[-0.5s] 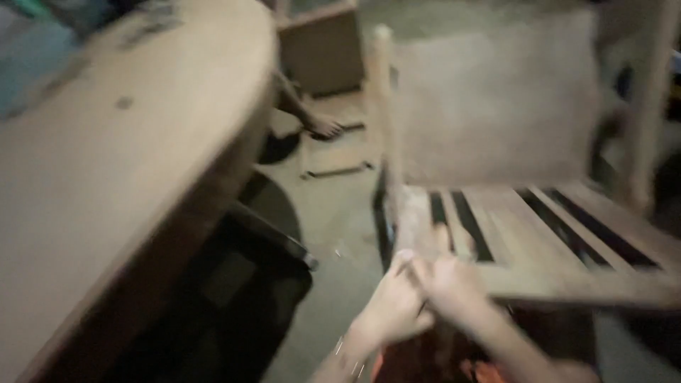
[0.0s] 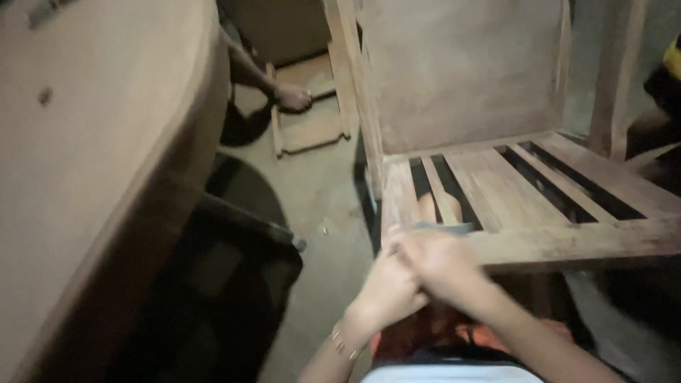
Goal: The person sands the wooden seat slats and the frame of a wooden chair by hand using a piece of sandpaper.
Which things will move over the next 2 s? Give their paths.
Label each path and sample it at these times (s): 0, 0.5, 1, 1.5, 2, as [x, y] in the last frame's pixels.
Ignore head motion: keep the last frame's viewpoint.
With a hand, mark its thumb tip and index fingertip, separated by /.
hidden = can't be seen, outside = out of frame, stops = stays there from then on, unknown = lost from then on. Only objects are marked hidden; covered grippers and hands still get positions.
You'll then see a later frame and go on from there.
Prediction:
gray piece of sandpaper: [443, 228] [503, 221] [436, 225] [432, 218] [554, 215]
left hand: [447, 287]/[459, 248] [497, 298]/[490, 256] [449, 289]/[444, 258] [443, 267]/[435, 260] [558, 303]/[532, 251]
right hand: [404, 239]/[398, 247] [473, 225]/[479, 258] [405, 235]/[408, 247] [412, 223]/[417, 241] [517, 207]/[527, 249]

